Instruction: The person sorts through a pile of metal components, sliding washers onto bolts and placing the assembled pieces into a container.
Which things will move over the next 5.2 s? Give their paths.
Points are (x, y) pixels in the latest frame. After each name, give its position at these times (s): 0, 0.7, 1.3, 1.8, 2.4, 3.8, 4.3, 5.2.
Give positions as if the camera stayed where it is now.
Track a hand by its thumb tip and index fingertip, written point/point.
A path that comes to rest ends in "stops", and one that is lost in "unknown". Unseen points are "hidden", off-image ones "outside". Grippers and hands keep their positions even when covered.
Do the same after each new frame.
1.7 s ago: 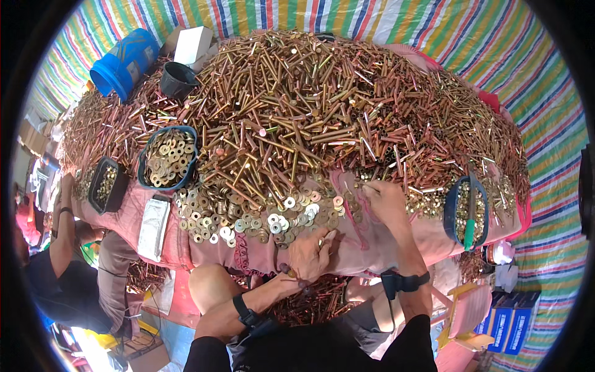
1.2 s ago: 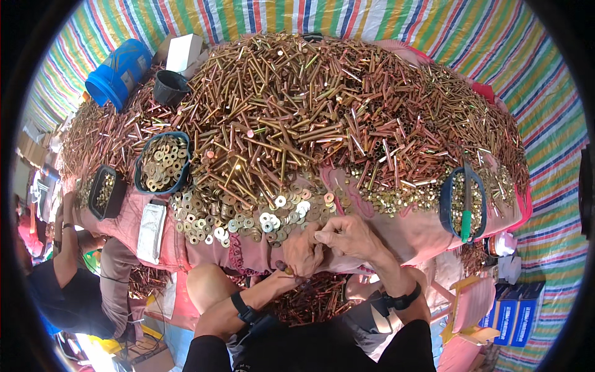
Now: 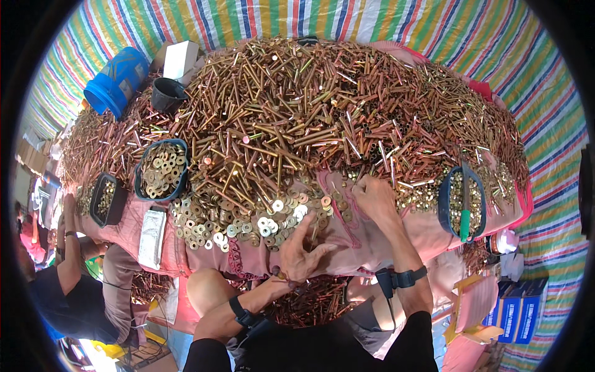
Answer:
left hand: (328, 241)/(313, 211) (317, 235)/(316, 225) (319, 237)/(318, 227) (320, 238)/(319, 226) (319, 238)/(317, 223) (319, 238)/(319, 226) (316, 232)/(316, 217) (316, 240)/(314, 235)
right hand: (358, 186)/(363, 187) (355, 184)/(350, 179) (334, 213)/(331, 207) (333, 218)/(334, 209) (321, 222)/(313, 200) (309, 181)/(320, 178) (323, 197)/(317, 188) (317, 242)/(319, 229)

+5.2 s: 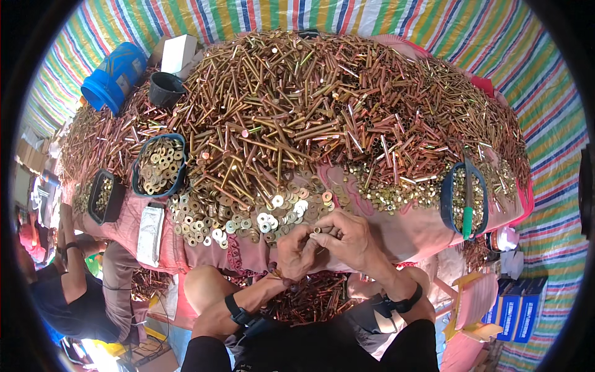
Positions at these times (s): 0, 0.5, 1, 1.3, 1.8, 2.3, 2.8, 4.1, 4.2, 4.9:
brass-colored bolt: (314, 232) (318, 238) (315, 234) (314, 235) (313, 236) (316, 235) (315, 255) hidden hidden hidden
left hand: (316, 237)/(314, 231) (317, 242)/(314, 238) (315, 240)/(311, 238) (316, 238)/(310, 237) (312, 242)/(308, 238) (315, 240)/(310, 237) (336, 254)/(325, 247) (224, 193)/(226, 181) (230, 192)/(230, 180) (255, 181)/(248, 168)
right hand: (318, 238)/(319, 226) (322, 239)/(324, 229) (315, 241)/(322, 231) (316, 239)/(319, 229) (309, 245)/(319, 231) (313, 246)/(319, 227) (318, 249)/(325, 245) (253, 192)/(278, 173) (251, 191)/(276, 174) (257, 187)/(263, 175)

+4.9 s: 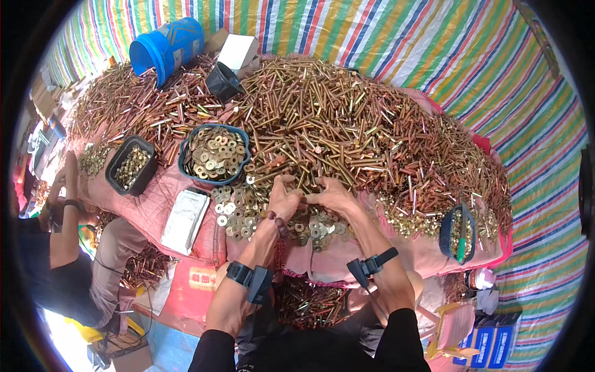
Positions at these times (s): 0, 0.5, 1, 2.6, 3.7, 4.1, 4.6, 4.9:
bunch of long brass-colored bolts: (306, 189) (300, 193) (300, 194) (315, 197) (335, 215) (340, 214) (333, 213) (331, 213)
left hand: (300, 192)/(292, 179) (291, 187)/(279, 184) (291, 187)/(284, 181) (308, 184)/(313, 190) (335, 200)/(336, 206) (327, 195)/(333, 204) (315, 199)/(326, 205) (313, 198)/(322, 203)
right hand: (305, 197)/(308, 188) (303, 205)/(317, 183) (300, 198)/(309, 196) (309, 206)/(313, 211) (348, 222)/(341, 196) (356, 208)/(355, 197) (335, 229)/(345, 196) (336, 229)/(343, 198)

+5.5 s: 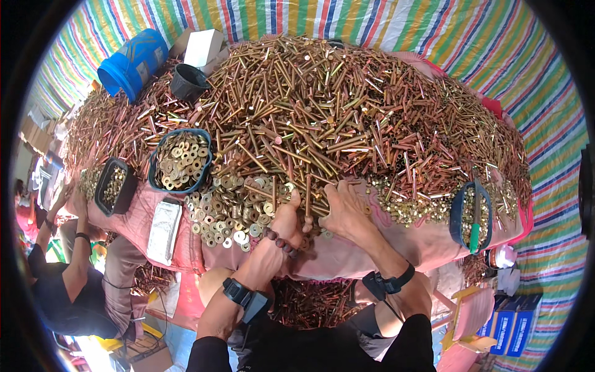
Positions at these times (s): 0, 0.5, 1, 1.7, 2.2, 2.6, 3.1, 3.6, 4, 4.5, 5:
bunch of long brass-colored bolts: (314, 205) (318, 204) (334, 205) (352, 214) (364, 227) (369, 239) (370, 239) (355, 218) (337, 215) (321, 211) (331, 223)
left hand: (296, 191)/(305, 198) (299, 192)/(314, 200) (319, 191)/(336, 198) (350, 232)/(339, 206) (358, 227)/(372, 204) (352, 236)/(367, 212) (356, 242)/(371, 216) (359, 225)/(354, 216) (346, 227)/(338, 205) (344, 216)/(335, 202) (344, 228)/(336, 207)
right hand: (323, 220)/(331, 193) (331, 218)/(336, 199) (341, 211)/(351, 197) (373, 229)/(375, 210) (366, 242)/(365, 221) (375, 225)/(371, 195) (383, 211)/(371, 191) (388, 222)/(379, 189) (364, 198)/(364, 191) (355, 207)/(350, 203) (349, 229)/(344, 215)

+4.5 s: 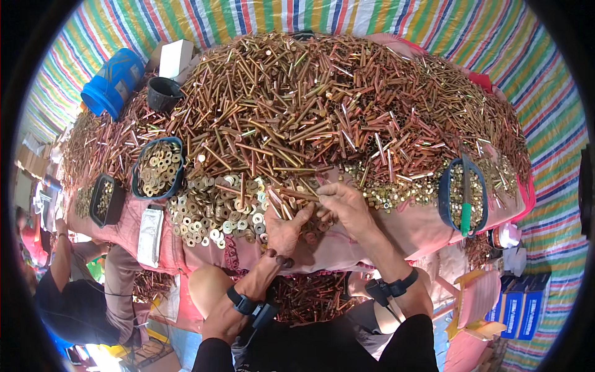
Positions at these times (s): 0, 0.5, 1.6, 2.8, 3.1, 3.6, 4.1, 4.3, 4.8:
bunch of long brass-colored bolts: (288, 204) (301, 215) (306, 219) (307, 224) (309, 224) (312, 223) (311, 226) (312, 227) (306, 220)
left hand: (311, 207)/(302, 193) (314, 219)/(305, 199) (318, 223)/(282, 181) (327, 231)/(287, 185) unknown
right hand: (323, 197)/(319, 193) (322, 220)/(314, 206) (315, 223)/(318, 211) (321, 249)/(318, 239) (304, 302)/(295, 293) (331, 209)/(332, 200) (330, 227)/(328, 210) (334, 227)/(330, 213) (334, 214)/(337, 214)

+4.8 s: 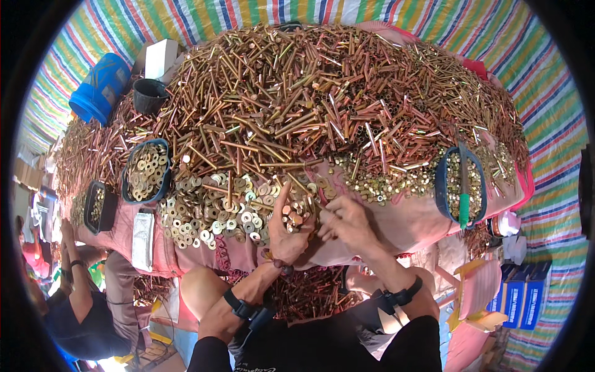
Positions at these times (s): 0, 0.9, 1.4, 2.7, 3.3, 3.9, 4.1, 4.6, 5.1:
bunch of long brass-colored bolts: (297, 217) (306, 225) (306, 226) (300, 224) (298, 222) (309, 240) (313, 244) (323, 236) (296, 218)
left hand: (313, 217)/(289, 181) (309, 231)/(306, 199) (315, 234)/(311, 207) (316, 232)/(306, 207) (321, 224)/(312, 208) (317, 248)/(308, 198) (321, 249)/(319, 200) (329, 246)/(331, 210) (310, 221)/(301, 210)
right hand: (326, 209)/(329, 209) (325, 224)/(320, 210) (329, 222)/(329, 210) (340, 207)/(344, 195) (327, 218)/(327, 211) (320, 240)/(305, 224) (325, 242)/(310, 229) (346, 230)/(341, 214) (329, 213)/(331, 207)

